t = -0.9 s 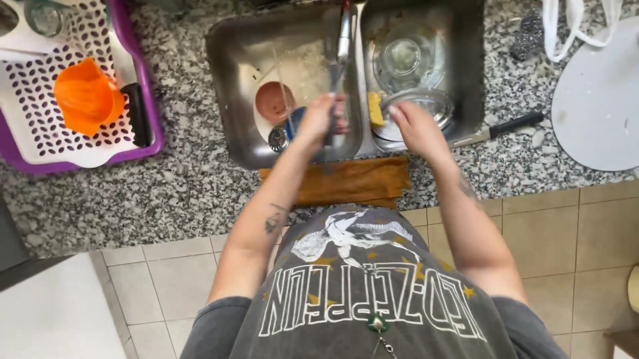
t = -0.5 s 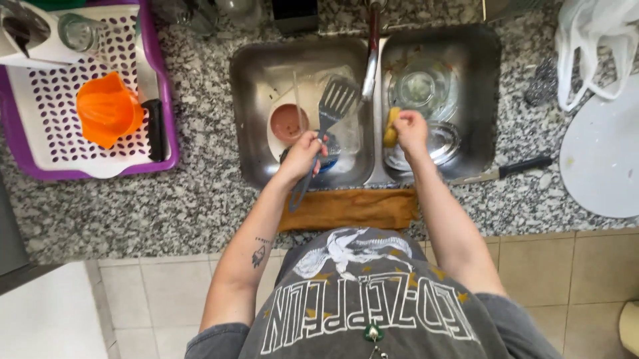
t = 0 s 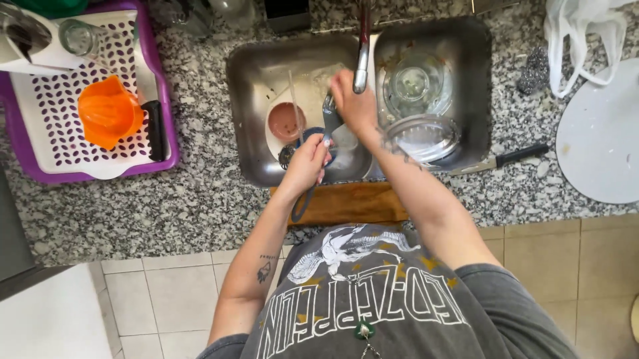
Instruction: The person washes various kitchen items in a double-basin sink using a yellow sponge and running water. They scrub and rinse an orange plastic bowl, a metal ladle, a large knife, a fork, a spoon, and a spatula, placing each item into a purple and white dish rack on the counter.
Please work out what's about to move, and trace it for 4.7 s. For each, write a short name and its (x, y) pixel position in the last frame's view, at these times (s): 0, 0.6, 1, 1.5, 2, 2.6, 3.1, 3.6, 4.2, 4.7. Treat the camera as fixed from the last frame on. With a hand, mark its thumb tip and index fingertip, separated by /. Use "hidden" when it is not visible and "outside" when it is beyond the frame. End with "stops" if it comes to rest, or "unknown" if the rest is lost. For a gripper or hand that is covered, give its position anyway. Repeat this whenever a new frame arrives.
dark grey slotted spatula: (321, 150) (332, 146) (334, 146) (337, 140) (330, 140) (331, 142) (332, 140) (329, 134) (322, 132) (333, 139)
yellow sponge: (373, 103) (352, 73) (378, 46) (524, 83) (445, 79) (349, 73) (347, 99) (346, 124) (392, 76) (350, 100)
steel wool scourer: (533, 72) (533, 72) (533, 72) (522, 72) (440, 72) (339, 71) (349, 89) (329, 114) (378, 61) (334, 97)
left hand: (324, 144)/(332, 146) (335, 147)/(339, 146) (336, 151)/(340, 152) (334, 138)/(342, 139) (333, 132)/(337, 140) (335, 134)/(337, 143) (335, 134)/(340, 142) (333, 129)/(341, 137) (326, 132)/(333, 136) (341, 129)/(346, 136)
right hand: (329, 89)/(332, 83) (348, 73)/(359, 64) (388, 52)/(374, 69) (513, 87)/(530, 79) (357, 100)/(353, 87) (350, 95)/(350, 78) (354, 104)/(348, 100) (347, 117)/(340, 106) (378, 67)/(380, 61) (344, 93)/(347, 86)

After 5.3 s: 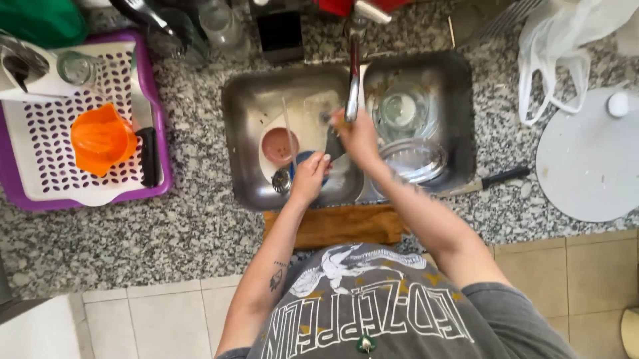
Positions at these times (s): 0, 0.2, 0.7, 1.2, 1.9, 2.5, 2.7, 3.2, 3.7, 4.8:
dark grey slotted spatula: (323, 165) (325, 163) (317, 153) (320, 155) (323, 163) (311, 162) (319, 162) (314, 152) (333, 141) (312, 137)
yellow sponge: (341, 121) (341, 127) (340, 143) hidden hidden hidden hidden hidden hidden (379, 120)
steel wool scourer: (327, 118) (336, 106) (322, 137) (325, 130) (326, 108) (308, 111) (323, 105) (309, 136) hidden hidden
left hand: (328, 153)/(331, 161) (330, 154)/(332, 163) (323, 149)/(330, 159) (326, 149)/(333, 157) (328, 153)/(332, 164) (313, 152)/(317, 168) (323, 155)/(324, 170) (319, 148)/(323, 161) (307, 106)/(344, 127) (324, 136)/(322, 126)
right hand: (337, 117)/(340, 112) (338, 110)/(343, 107) (331, 135)/(335, 133) (335, 134)/(331, 128) (329, 102)/(333, 103) (310, 112)/(308, 105) (318, 112)/(317, 110) (315, 131)/(305, 117) (346, 113)/(342, 111) (391, 76)/(395, 89)

